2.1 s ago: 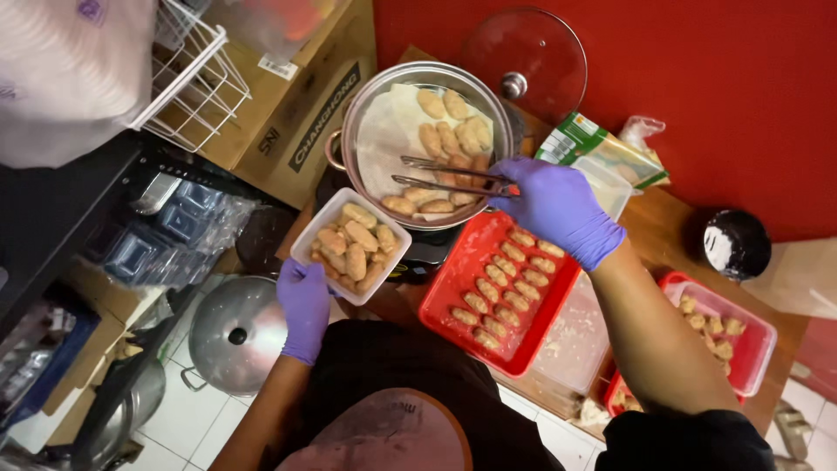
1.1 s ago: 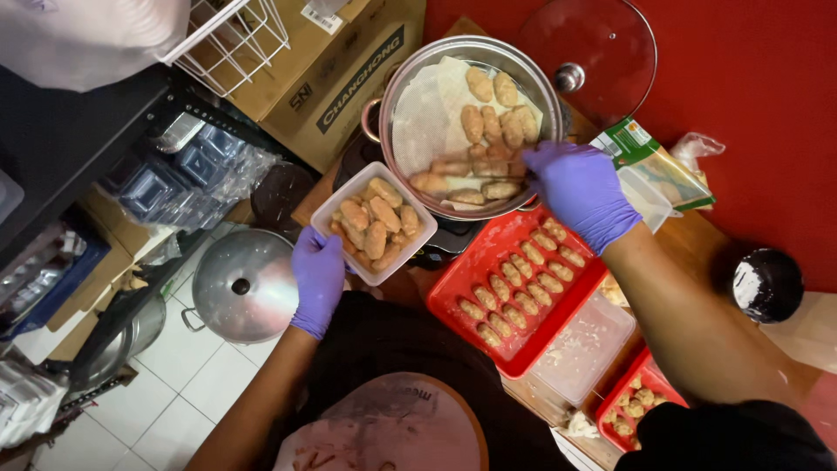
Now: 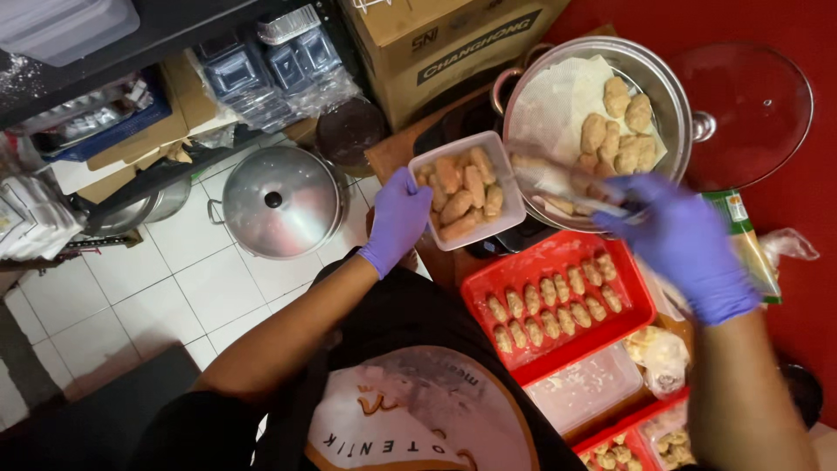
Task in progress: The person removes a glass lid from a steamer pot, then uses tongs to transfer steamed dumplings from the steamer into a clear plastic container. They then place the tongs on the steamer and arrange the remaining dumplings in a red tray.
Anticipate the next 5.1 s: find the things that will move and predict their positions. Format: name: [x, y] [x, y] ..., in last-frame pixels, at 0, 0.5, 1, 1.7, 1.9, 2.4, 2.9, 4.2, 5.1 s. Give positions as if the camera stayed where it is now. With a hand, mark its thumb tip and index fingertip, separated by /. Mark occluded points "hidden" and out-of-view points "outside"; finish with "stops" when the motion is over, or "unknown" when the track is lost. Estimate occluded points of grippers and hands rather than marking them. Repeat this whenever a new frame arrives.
metal tongs: [575, 191] [587, 163] [550, 198] [623, 207] [624, 211] [620, 189] [534, 225] [616, 164] [578, 186]
oval steamed dumpling: [557, 204] [557, 204] [557, 204] [557, 204] [557, 204] [559, 167] [459, 223] [450, 227] [434, 230]
oval steamed dumpling: [592, 132] [592, 132] [592, 132] [592, 132] [592, 132] [592, 132] [592, 132] [585, 128] [462, 163]
left hand: [424, 191]/[414, 198] [430, 188]/[420, 195] [419, 190]/[411, 197] [422, 190]/[425, 185] [417, 195]/[414, 198] [418, 203]/[416, 202] [419, 196]/[414, 200] [427, 196]/[424, 198] [413, 181]/[408, 184]
right hand: [601, 224]/[610, 188] [613, 191]/[623, 174] [578, 226]/[576, 197] [660, 230]/[657, 197] [659, 237]/[662, 206] [647, 218]/[659, 200] [565, 245]/[558, 210] [611, 203]/[638, 192] [576, 225]/[587, 210]

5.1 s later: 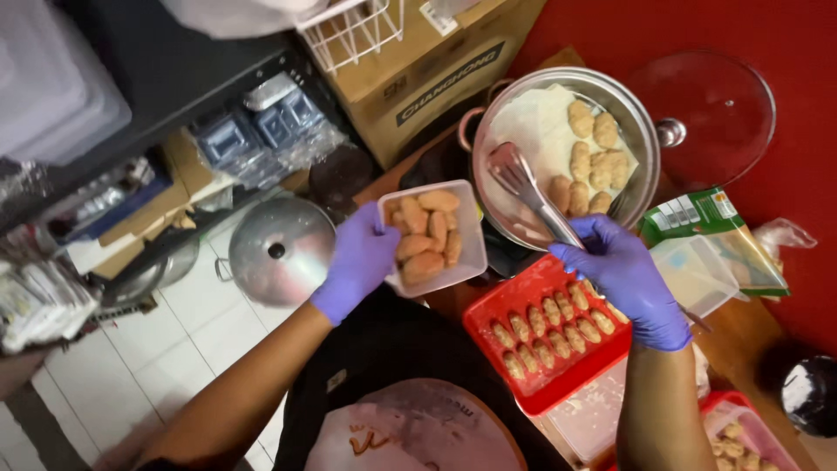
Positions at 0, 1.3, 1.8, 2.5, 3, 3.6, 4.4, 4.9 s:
clear square plastic container: [432, 237] [515, 141] [520, 139] [515, 139] [522, 126] [518, 122] [514, 130] [513, 128]
metal tongs: [547, 212] [611, 166] [643, 125] [652, 149] [623, 191] [631, 195] [643, 146] [600, 159]
oval steamed dumpling: [422, 267] [489, 189] [493, 186] [490, 179] [494, 169] stops
oval steamed dumpling: [439, 200] [534, 118] [537, 117] [536, 115] [539, 104] [532, 103] stops
oval steamed dumpling: [581, 118] [588, 118] hidden hidden [590, 157] stops
left hand: [391, 228]/[387, 231] [463, 108]/[453, 109] [464, 110]/[451, 108] [459, 113]/[446, 103] [474, 103]/[475, 105] [470, 101]/[464, 102] [463, 107]/[460, 111] [466, 100]/[460, 107]
right hand: [551, 250]/[561, 233] [604, 191]/[625, 181] [631, 164]/[644, 159] [640, 195]/[675, 182] [611, 235]/[642, 231] [621, 215]/[649, 214] [618, 189]/[640, 185] [597, 213]/[627, 185]

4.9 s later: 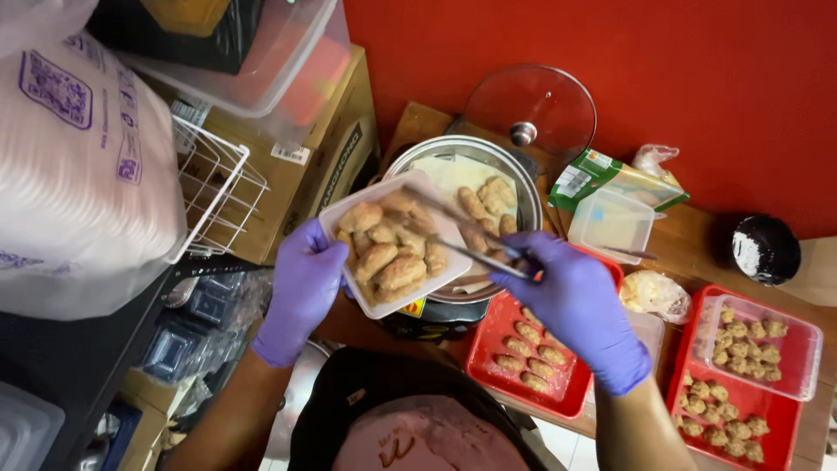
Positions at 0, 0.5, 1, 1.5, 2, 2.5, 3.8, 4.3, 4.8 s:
metal tongs: [471, 238] [510, 225] [496, 222] [510, 204] [501, 213] [522, 230] [508, 219] [434, 251] [512, 193]
oval steamed dumpling: [471, 203] [471, 203] [471, 202] [465, 180] [394, 211] [384, 210] [402, 208] [406, 199] [410, 204]
oval steamed dumpling: hidden hidden hidden hidden hidden [497, 199] [447, 178] [357, 252] [362, 257]
left hand: [343, 246]/[341, 256] [339, 254]/[335, 259] [340, 256]/[335, 262] [342, 246]/[339, 251] [337, 257]/[323, 261] [338, 256]/[333, 255] [337, 253]/[333, 259] [341, 257]/[350, 247] [348, 254]/[348, 246]
right hand: [495, 281]/[503, 245] [516, 262]/[538, 251] [512, 260]/[525, 248] [521, 254]/[532, 244] [521, 265]/[532, 232] [536, 268]/[553, 257] [517, 251]/[522, 244] [463, 299]/[468, 278] [550, 226]/[550, 198]

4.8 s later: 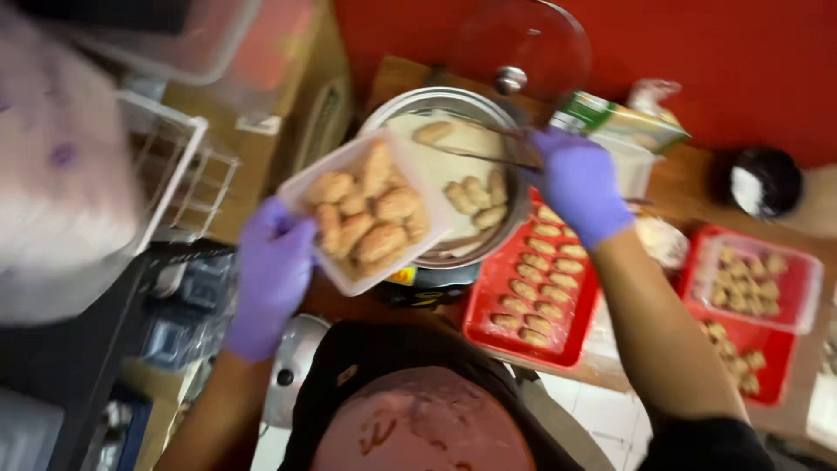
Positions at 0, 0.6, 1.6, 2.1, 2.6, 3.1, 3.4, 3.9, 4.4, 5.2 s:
metal tongs: [484, 141] [468, 129] [490, 192] [482, 226] [471, 197] [514, 152] [485, 206] [468, 201] [453, 183] [486, 159]
oval steamed dumpling: [377, 166] [364, 169] stops
oval steamed dumpling: [433, 131] [419, 116] [347, 272] [337, 271] [338, 268] [347, 266] [340, 272] [336, 271] [330, 275] [346, 269]
oval steamed dumpling: [460, 199] [460, 199] [460, 199] [460, 199] [430, 166] [465, 190] [465, 190] [465, 190] [418, 166] [432, 169]
left hand: [313, 227]/[312, 219] [304, 232]/[301, 231] [304, 230]/[301, 239] [292, 230]/[288, 236] [298, 231]/[299, 231] [296, 229]/[283, 239] [292, 224]/[286, 236] [297, 231]/[291, 238] [294, 231]/[287, 243] [297, 226]/[293, 239]
right hand: [528, 174]/[525, 142] [501, 159]/[506, 133] [508, 230]/[521, 203] [505, 269]/[520, 251] [491, 237]/[506, 218] [538, 198]/[551, 174] [510, 240]/[523, 216] [493, 239]/[514, 211] [479, 225]/[494, 202] [503, 206]/[515, 186]

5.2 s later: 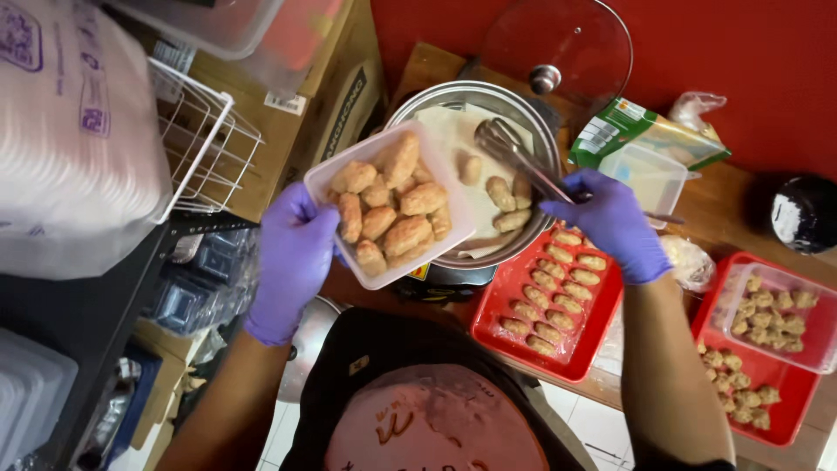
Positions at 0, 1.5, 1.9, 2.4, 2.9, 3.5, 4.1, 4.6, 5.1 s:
metal tongs: [527, 164] [523, 198] [510, 200] [554, 187] [515, 221] [515, 226] [501, 248] [499, 212] [501, 179]
oval steamed dumpling: [469, 167] [446, 203] [417, 199] [437, 224] stops
oval steamed dumpling: [501, 194] [501, 194] [501, 194] [501, 194] [496, 199] [488, 214] [473, 200] [461, 188] [467, 157]
left hand: [329, 211]/[324, 223] [330, 213]/[313, 227] [329, 212]/[308, 227] [328, 227]/[337, 212] [339, 209]/[334, 214] [334, 212]/[329, 221] [330, 217]/[325, 224] [331, 219]/[329, 228] [331, 219]/[329, 230]
right hand: [539, 214]/[554, 195] [560, 246]/[558, 221] [571, 242]/[560, 197] [578, 223]/[590, 205] [530, 262]/[553, 246] [529, 262]/[551, 241] [523, 287]/[541, 266] [512, 250]/[538, 228] [510, 222]/[531, 208]

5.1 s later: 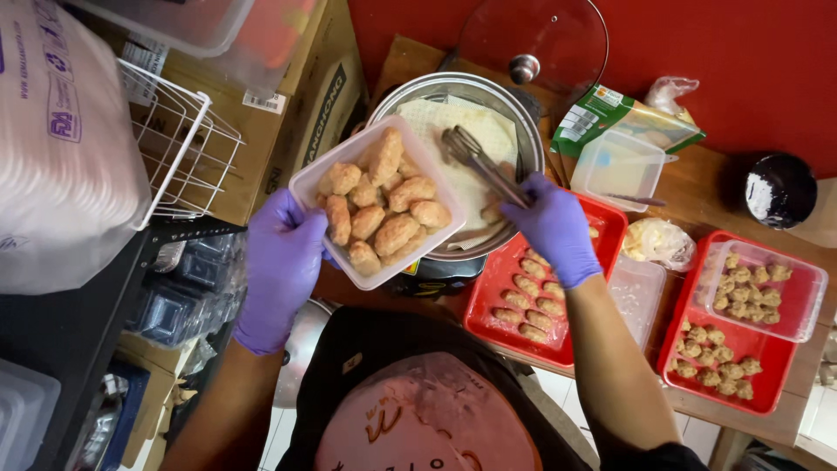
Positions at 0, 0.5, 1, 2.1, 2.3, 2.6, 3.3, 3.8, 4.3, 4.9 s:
clear square plastic container: [377, 201] [380, 201] [380, 202] [380, 205] [379, 203] [378, 203] [381, 204] [385, 220] [374, 216] [365, 225]
metal tongs: [489, 170] [469, 202] [524, 200] [502, 200] [508, 186] [538, 173] [419, 164] [529, 130] [525, 195] [503, 214]
oval steamed dumpling: [395, 234] [399, 234] [400, 235] [399, 238] [397, 237] [396, 236] [396, 235] [397, 249] [392, 246] [384, 258]
oval steamed dumpling: [337, 220] [340, 218] [344, 222] [343, 224] [341, 224] [340, 224] [341, 223] [347, 235] [336, 233] [327, 244]
oval steamed dumpling: [364, 258] [365, 256] [368, 257] [368, 261] [366, 261] [365, 260] [365, 257] [365, 267] [360, 266] [349, 277]
oval steamed dumpling: [430, 213] [434, 217] [435, 213] [434, 216] [432, 215] [432, 216] [428, 215] [428, 234] [426, 227] [417, 238]
oval steamed dumpling: [455, 149] [396, 192] [367, 192] [368, 196] [365, 194] [364, 194] [368, 195] [375, 208] [364, 205] [357, 214]
oval steamed dumpling: [507, 173] [507, 173] [507, 173] [478, 179] [474, 154] [499, 133] [369, 168] [399, 171] [386, 173] [380, 183]
oval steamed dumpling: [494, 211] [494, 211] [494, 211] [490, 208] [480, 188] [458, 189] [458, 189] [458, 189] [458, 189] [464, 230]
left hand: [323, 215]/[321, 226] [324, 221]/[317, 225] [328, 219]/[321, 227] [322, 217]/[317, 230] [322, 216]/[317, 230] [316, 216]/[313, 231] [326, 217]/[307, 233] [329, 227]/[315, 239] [317, 228]/[308, 236] [304, 240]/[295, 259]
right hand: [501, 212]/[520, 198] [502, 248]/[511, 218] [530, 244]/[565, 230] [525, 240]/[539, 223] [516, 223]/[537, 212] [532, 219]/[546, 216] [485, 167]/[473, 135] [540, 188]/[569, 158] [531, 237]/[553, 215] [547, 217]/[547, 198]

